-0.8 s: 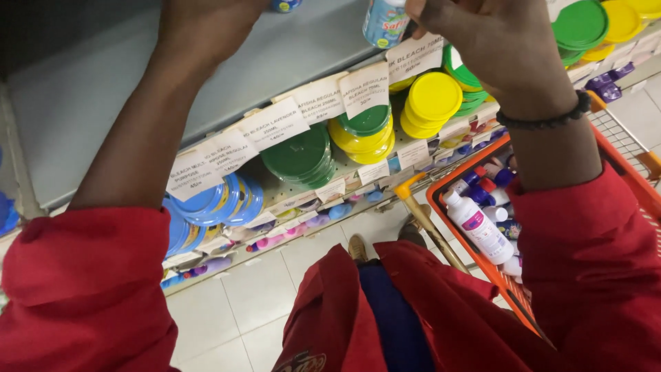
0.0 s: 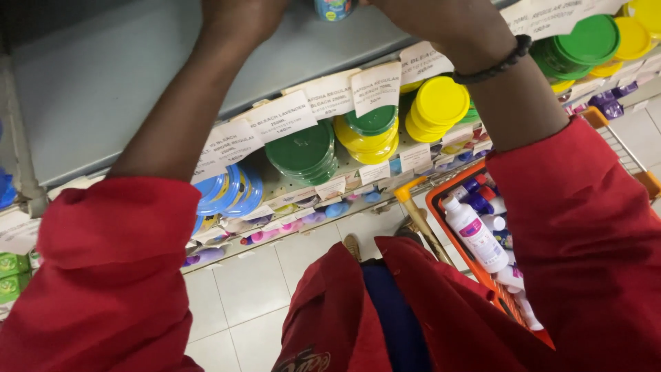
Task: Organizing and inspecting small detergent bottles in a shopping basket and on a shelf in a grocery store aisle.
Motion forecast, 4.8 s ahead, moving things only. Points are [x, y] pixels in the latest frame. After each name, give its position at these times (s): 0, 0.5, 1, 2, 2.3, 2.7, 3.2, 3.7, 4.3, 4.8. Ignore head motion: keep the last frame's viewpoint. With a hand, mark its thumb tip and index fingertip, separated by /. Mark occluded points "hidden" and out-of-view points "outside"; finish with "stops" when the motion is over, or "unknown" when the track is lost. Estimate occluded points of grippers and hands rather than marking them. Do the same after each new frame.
small white bottle with dark purple cap: hidden hidden hidden hidden hidden hidden hidden [558, 178] [455, 243] [430, 254]
small white bottle with blue cap and light blue label: hidden hidden hidden hidden hidden hidden hidden [544, 198] [479, 274] [462, 275]
left hand: [210, 73]/[174, 62] [247, 15]/outside [254, 48]/outside [433, 309]/[448, 276] [447, 306]/[452, 272] [460, 317]/[459, 283] [448, 310]/[447, 284] [433, 296]/[430, 270] [447, 278]/[448, 234] [443, 278]/[437, 256]

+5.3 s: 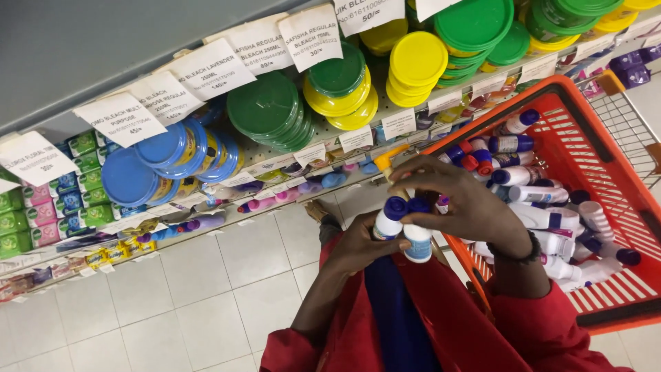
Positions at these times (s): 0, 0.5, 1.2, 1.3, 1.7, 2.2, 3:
small white bottle with dark purple cap: [389, 219] [354, 205] [351, 207] [351, 207] [354, 208] [357, 206] [358, 202]
small white bottle with blue cap and light blue label: [417, 232] [383, 201] [378, 195] [378, 195] [381, 198] [388, 194] [396, 186]
left hand: [411, 246]/[409, 227] [381, 220]/[376, 206] [377, 214]/[370, 197] [378, 215]/[370, 197] [380, 218]/[374, 198] [373, 214]/[363, 190] [370, 219]/[360, 195]
right hand: [401, 221]/[386, 186] [396, 212]/[389, 172] [384, 218]/[381, 186] [385, 218]/[382, 187] [386, 219]/[381, 188] [388, 216]/[385, 187] [398, 205]/[391, 185]

